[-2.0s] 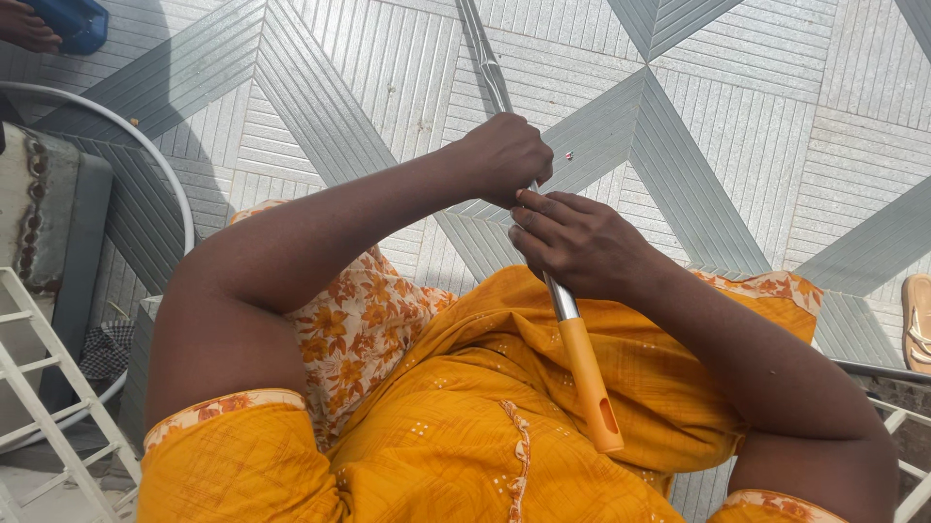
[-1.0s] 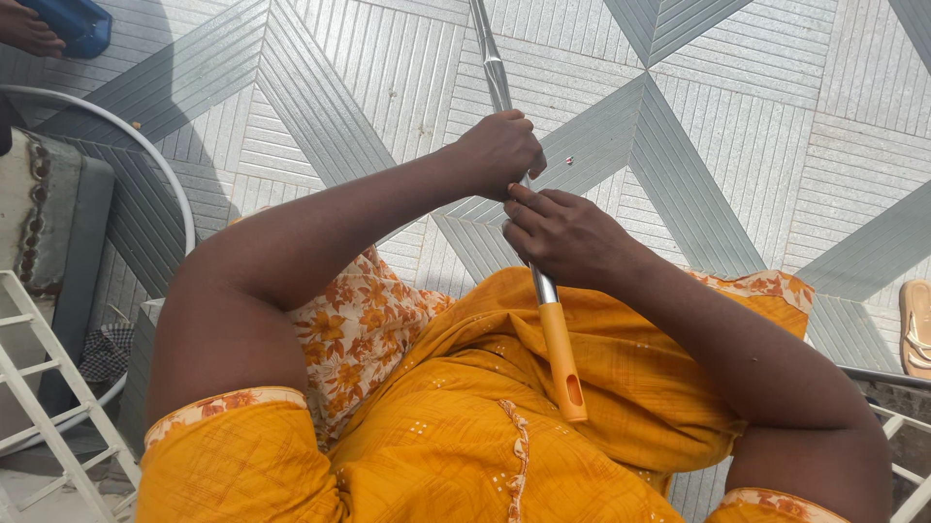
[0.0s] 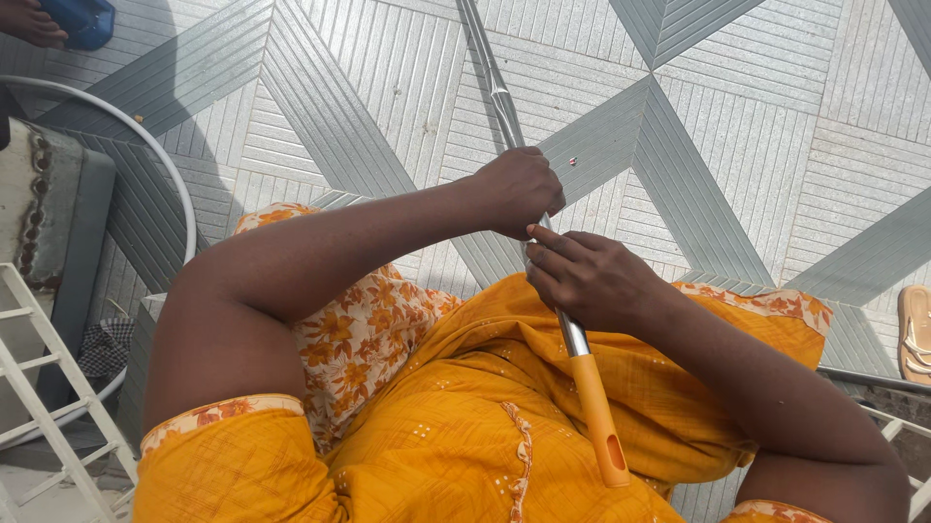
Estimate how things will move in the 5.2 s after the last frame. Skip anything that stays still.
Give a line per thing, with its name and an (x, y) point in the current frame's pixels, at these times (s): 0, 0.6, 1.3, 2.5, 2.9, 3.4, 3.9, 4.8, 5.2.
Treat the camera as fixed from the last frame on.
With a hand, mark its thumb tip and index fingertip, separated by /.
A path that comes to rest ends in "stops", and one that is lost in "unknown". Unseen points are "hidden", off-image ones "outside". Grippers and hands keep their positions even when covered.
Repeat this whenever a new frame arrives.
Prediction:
long-handled floor brush with green head and orange grip: (543, 221) (479, 220) (565, 252) (511, 241) (532, 250) (521, 204) (515, 230) (492, 204) (492, 148)
left hand: (532, 226)/(532, 215) (515, 309)/(512, 280) (551, 240)/(548, 231) (532, 232)/(508, 235) (549, 238)/(521, 243) (532, 190)/(515, 190) (525, 222)/(508, 224) (499, 185)/(480, 191) (475, 132)/(472, 122)
right hand: (546, 281)/(543, 266) (548, 384)/(557, 367) (556, 371)/(588, 355) (571, 362)/(578, 343) (568, 384)/(598, 368) (525, 325)/(550, 309) (570, 341)/(580, 333) (546, 282)/(539, 272) (526, 245)/(517, 213)

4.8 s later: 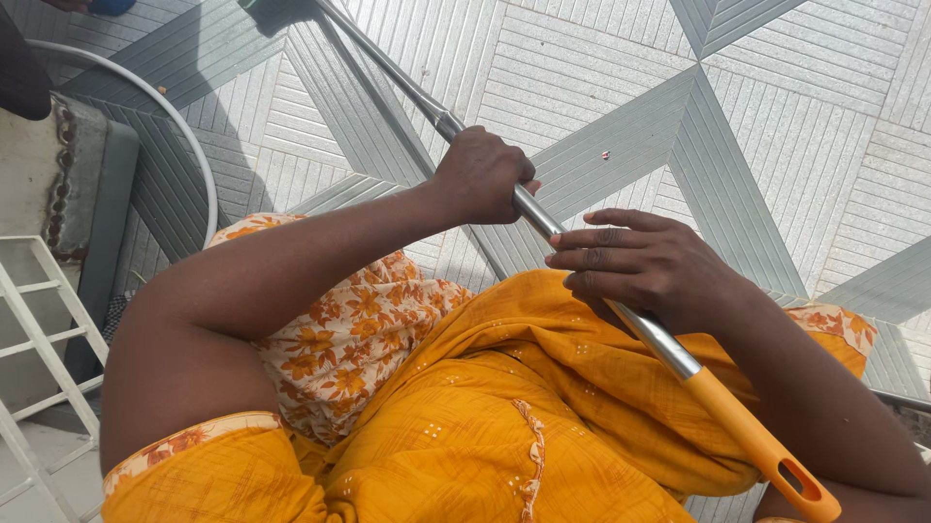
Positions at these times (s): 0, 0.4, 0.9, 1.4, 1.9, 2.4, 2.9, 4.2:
long-handled floor brush with green head and orange grip: (524, 203) (528, 142) (470, 80) (450, 80) (508, 107) (527, 128) (462, 171) (465, 126)
left hand: (532, 181)/(511, 185) (508, 121)/(506, 110) (433, 50)/(423, 12) (406, 45)/(386, 36) (476, 60)/(468, 51) (512, 72)/(495, 55) (419, 146)/(411, 126) (438, 95)/(427, 79)
right hand: (578, 294)/(571, 282) (559, 253)/(552, 218) (517, 199)/(513, 181) (502, 185)/(499, 169) (538, 227)/(535, 215) (544, 261)/(539, 245) (558, 294)/(533, 280) (541, 267)/(524, 251)

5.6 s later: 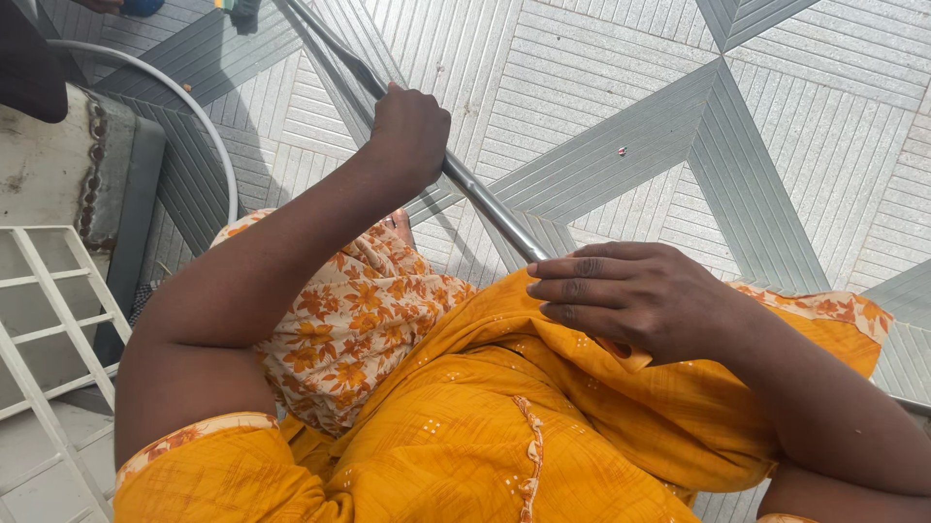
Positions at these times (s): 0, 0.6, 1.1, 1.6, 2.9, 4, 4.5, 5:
long-handled floor brush with green head and orange grip: (457, 171) (487, 109) (499, 144) (547, 149) (572, 146) (636, 257) (603, 163) (596, 197)
left hand: (430, 151)/(420, 137) (455, 70)/(446, 68) (466, 132)/(457, 116) (531, 117)/(540, 92) (564, 127)/(582, 100) (672, 281)/(619, 258) (622, 141)/(594, 140) (616, 199)/(592, 188)
right hand: (581, 320)/(547, 299) (577, 239)/(544, 224) (582, 275)/(566, 262) (543, 305)/(544, 283) (522, 309)/(560, 293) (742, 517)/(759, 507) (650, 375)/(661, 337) (643, 412)/(651, 347)

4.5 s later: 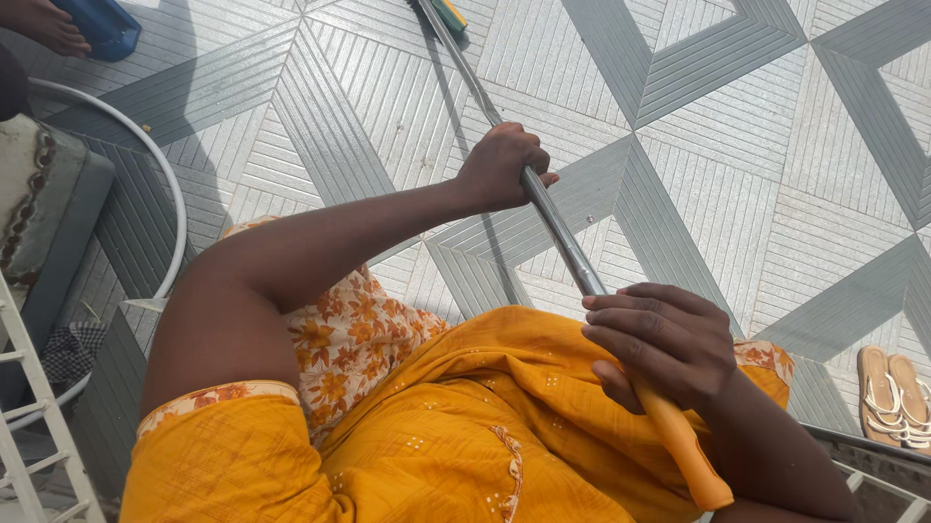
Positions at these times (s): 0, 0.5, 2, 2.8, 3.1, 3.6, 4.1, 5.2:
long-handled floor brush with green head and orange grip: (541, 198) (537, 228) (577, 234) (575, 159) (613, 216) (601, 187) (600, 259) (609, 262)
left hand: (557, 187)/(534, 186) (555, 236)/(534, 226) (578, 246)/(578, 235) (590, 143)/(554, 136) (629, 227)/(590, 211) (615, 175)/(580, 166) (601, 248)/(562, 237) (611, 269)/(588, 252)
right hand: (589, 366)/(596, 333) (586, 407)/(589, 349) (642, 394)/(634, 361) (611, 263)/(627, 244) (880, 470)/(858, 441) (647, 339)/(663, 337) (685, 475)/(677, 451) (660, 483)/(658, 460)

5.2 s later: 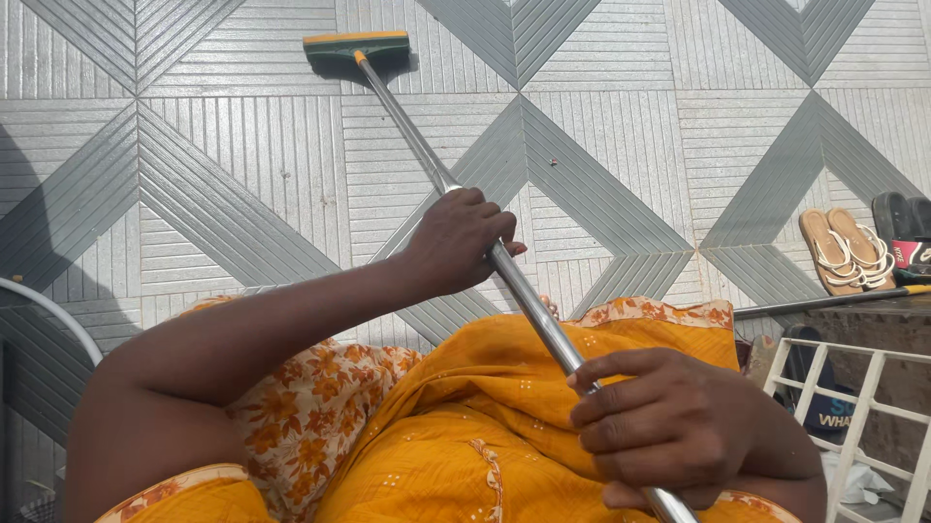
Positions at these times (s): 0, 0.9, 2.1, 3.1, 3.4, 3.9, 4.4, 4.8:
long-handled floor brush with green head and orange grip: (502, 261) (516, 282) (514, 289) (468, 231) (495, 320) (493, 296) (463, 222) (521, 276)
left hand: (519, 256)/(493, 247) (537, 271)/(509, 257) (527, 280)/(505, 266) (474, 220)/(441, 218) (516, 302)/(477, 295) (508, 278)/(477, 269) (459, 204)/(440, 195) (526, 283)/(541, 259)
right hand: (600, 481)/(594, 456) (564, 400)/(544, 371) (534, 384)/(516, 365) (487, 309)/(474, 283) (533, 397)/(505, 379) (532, 415)/(524, 362) (487, 299)/(468, 252) (543, 394)/(522, 381)

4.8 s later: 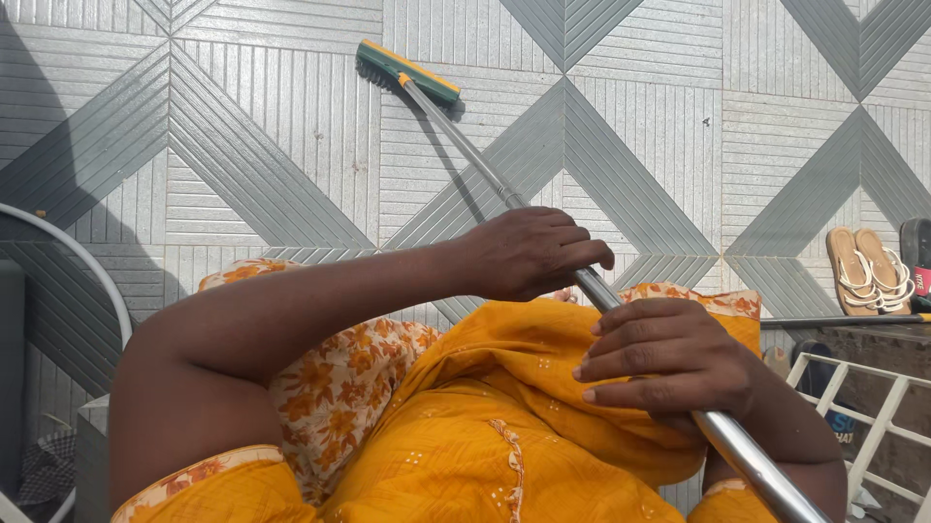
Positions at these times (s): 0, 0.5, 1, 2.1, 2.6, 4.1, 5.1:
long-handled floor brush with green head and orange grip: (585, 276) (550, 251) (542, 191) (549, 283) (547, 275) (581, 238) (489, 211)
left hand: (579, 282)/(598, 260) (602, 317)/(620, 292) (544, 198)/(544, 165) (565, 266)/(533, 267) (538, 252)/(546, 249) (573, 225)/(583, 199) (532, 274)/(504, 258)
right hand: (612, 398)/(587, 383) (647, 456)/(624, 446) (561, 267)/(558, 232) (612, 359)/(588, 355) (534, 369)/(509, 355) (590, 335)/(581, 310) (526, 349)/(516, 334)

